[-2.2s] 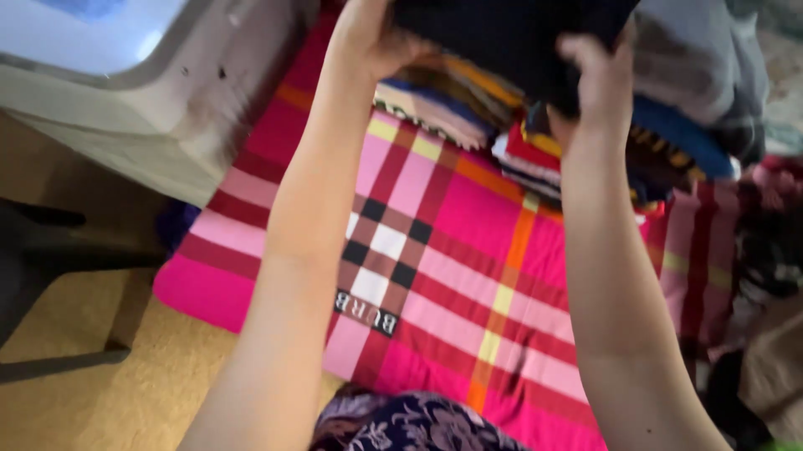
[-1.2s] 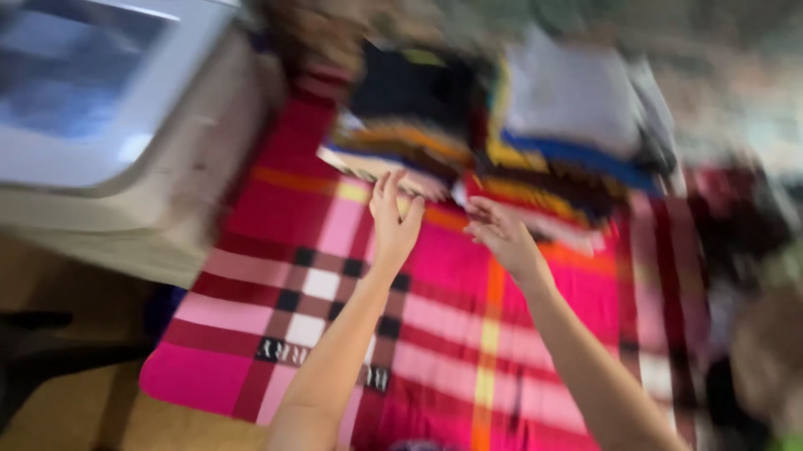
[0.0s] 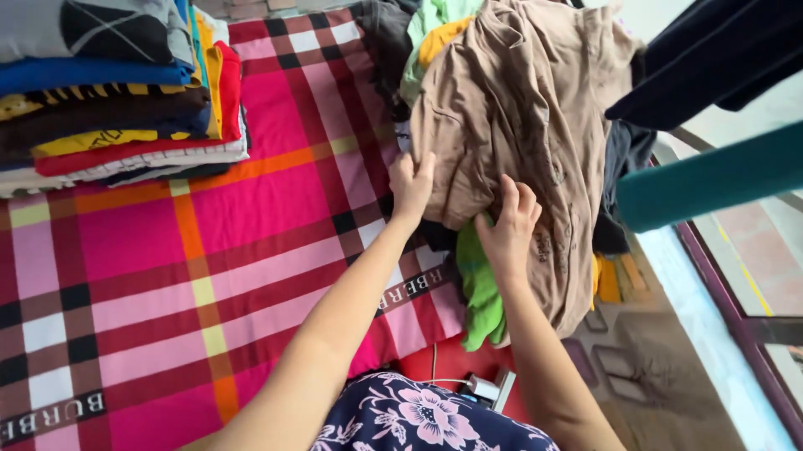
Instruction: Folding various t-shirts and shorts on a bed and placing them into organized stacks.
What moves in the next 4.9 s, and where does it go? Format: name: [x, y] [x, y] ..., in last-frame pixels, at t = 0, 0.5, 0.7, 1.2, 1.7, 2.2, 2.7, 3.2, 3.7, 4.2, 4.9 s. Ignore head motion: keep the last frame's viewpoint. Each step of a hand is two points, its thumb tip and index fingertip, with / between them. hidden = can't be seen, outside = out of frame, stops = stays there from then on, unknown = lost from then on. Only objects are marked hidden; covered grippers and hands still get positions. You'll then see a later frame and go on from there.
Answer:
tan printed t-shirt: [527, 132] [511, 252] [448, 352] [284, 385] [318, 357] [316, 391] [280, 407] outside outside outside [189, 442]
left hand: [429, 153]/[422, 161] [313, 268]/[357, 259] [240, 347]/[276, 322] [201, 450]/[161, 421] [179, 399]/[172, 377] [247, 332]/[220, 309] [170, 402]/[154, 385] outside/[54, 448] outside outside outside
right hand: [484, 215]/[505, 177] [428, 321]/[413, 292] [363, 426]/[330, 399] outside/[292, 441] [414, 309]/[435, 288] [405, 305]/[390, 283] [395, 361]/[400, 336] [273, 371]/[259, 346] [280, 356]/[277, 351] [349, 361]/[337, 344] [338, 404]/[297, 383]

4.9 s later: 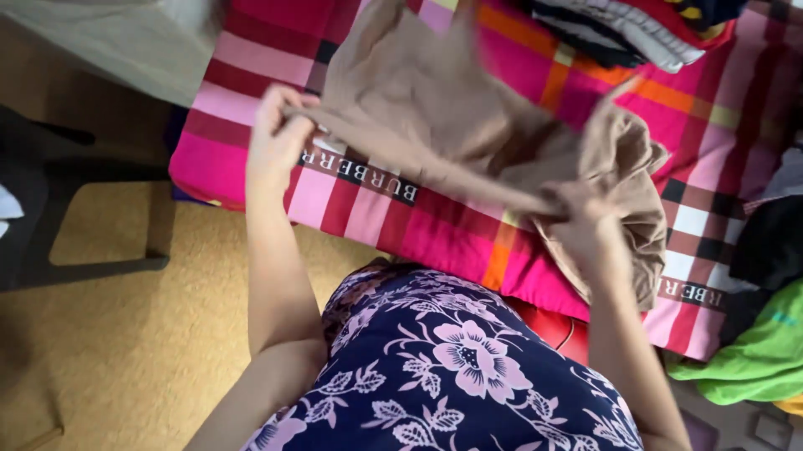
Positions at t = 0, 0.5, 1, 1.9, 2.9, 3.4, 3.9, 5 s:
tan printed t-shirt: [483, 138] [541, 75] [477, 111] [465, 142] [454, 137] [458, 162] [437, 168] [456, 172]
left hand: [308, 117]/[302, 102] [410, 17]/outside [292, 101]/[293, 98] [389, 133]/[393, 130] [510, 177]/[512, 141] [583, 198]/[586, 198] [572, 250]/[596, 233] [602, 203]/[607, 196]
right hand: [552, 222]/[550, 178] [626, 149]/[648, 109] [544, 193]/[532, 170] [472, 112]/[483, 94] [561, 148]/[574, 148] [613, 283]/[643, 273] [594, 275]/[624, 260] [624, 313]/[644, 312]

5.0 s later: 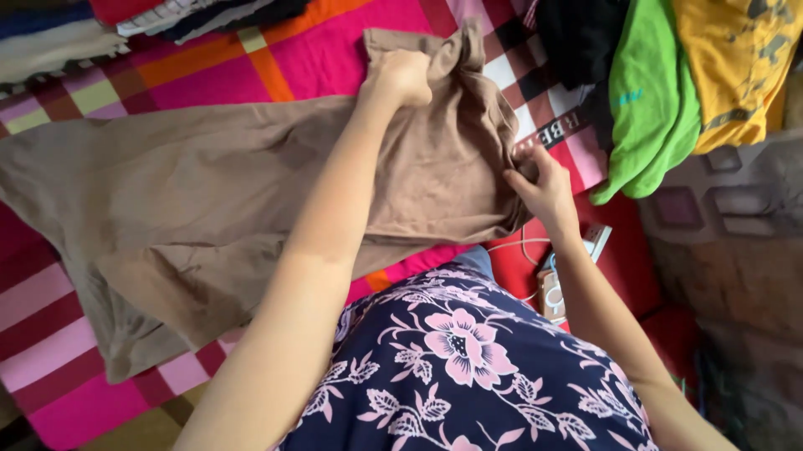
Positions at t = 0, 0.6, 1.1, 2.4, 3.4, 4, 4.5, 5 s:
tan printed t-shirt: [270, 194] [240, 218] [213, 226] [227, 194] [204, 186] [247, 164] [253, 167] [210, 175]
right hand: [506, 174]/[523, 157] [481, 215]/[494, 199] [467, 257]/[431, 237] [460, 159]/[468, 149] [433, 164]/[436, 147] [424, 135]/[413, 93] [355, 142]/[343, 130] [192, 215]/[168, 224]

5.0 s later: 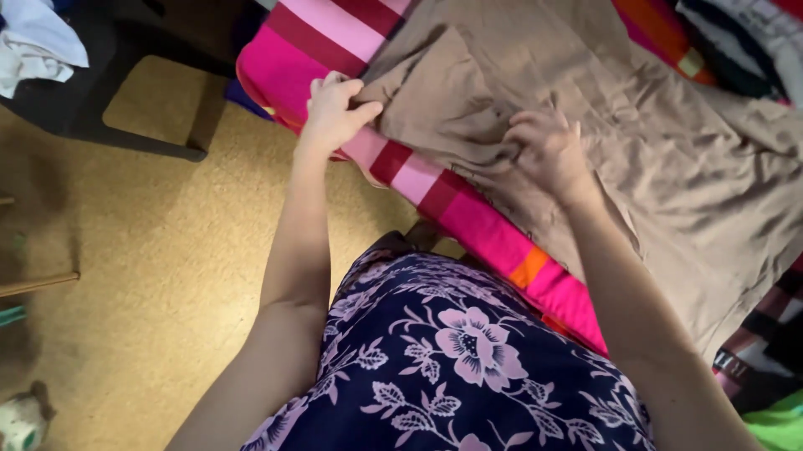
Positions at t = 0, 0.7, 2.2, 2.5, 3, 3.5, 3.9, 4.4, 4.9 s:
tan printed t-shirt: [583, 144] [561, 142] [580, 162] [581, 164] [545, 179] [564, 174] [588, 183] [596, 173] [580, 179]
left hand: [373, 105]/[356, 94] [390, 99]/[385, 87] [512, 194]/[530, 139] [566, 263]/[606, 214] [623, 343]/[656, 318] [615, 318]/[654, 297] [495, 170]/[497, 134] [406, 122]/[383, 120] [512, 88]/[514, 84]
right hand: [530, 139]/[518, 124] [538, 98]/[549, 88] [514, 215]/[535, 183] [599, 265]/[633, 243] [690, 337]/[708, 350] [681, 326]/[722, 327] [568, 233]/[591, 208] [528, 238]/[515, 213] [589, 72]/[602, 52]

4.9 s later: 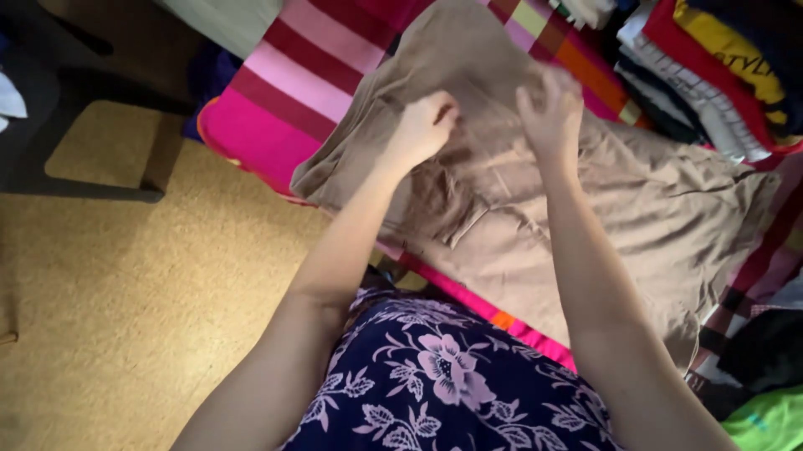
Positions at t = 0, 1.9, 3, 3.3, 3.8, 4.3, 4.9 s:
tan printed t-shirt: [521, 194] [502, 220] [506, 234] [503, 218] [514, 218] [466, 232] [468, 204]
left hand: [450, 113]/[453, 109] [409, 106]/[418, 115] [379, 51]/[381, 35] [365, 40]/[373, 28] [520, 200]/[535, 189] [590, 288]/[609, 274] [547, 282]/[552, 252]
right hand: [518, 97]/[527, 78] [505, 139]/[519, 105] [428, 171]/[409, 136] [395, 184]/[374, 141] [568, 179]/[571, 173] [671, 215]/[667, 197] [637, 336]/[644, 332]

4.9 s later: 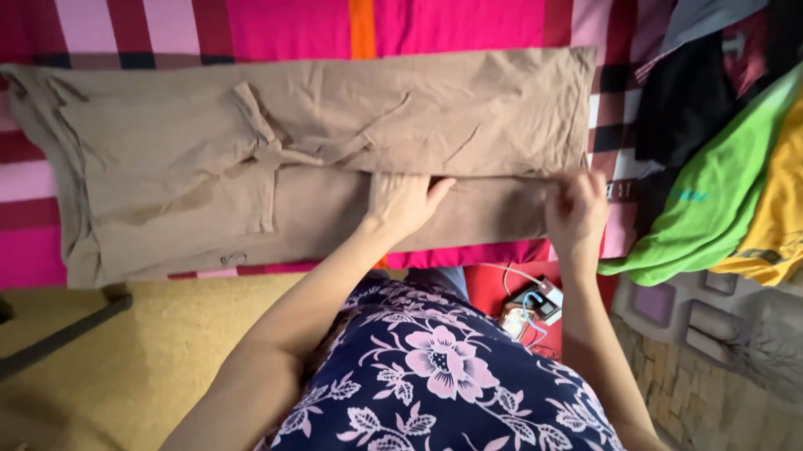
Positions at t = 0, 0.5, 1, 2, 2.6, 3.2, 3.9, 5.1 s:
tan printed t-shirt: [314, 163] [319, 164] [327, 165] [264, 151] [253, 151] [145, 158] [132, 154] [255, 150]
left hand: [445, 182]/[432, 150] [291, 158]/[287, 138] [394, 128]/[392, 96] [260, 112]/[306, 96] [326, 112]/[297, 70] [287, 211]/[252, 175] [153, 213]/[165, 206] [190, 182]/[225, 148]
right hand: [552, 183]/[555, 175] [566, 155]/[565, 135] [425, 138]/[417, 111] [364, 142]/[369, 115] [347, 133]/[333, 97] [132, 165]/[105, 85] [118, 164]/[83, 123] [274, 159]/[272, 124]

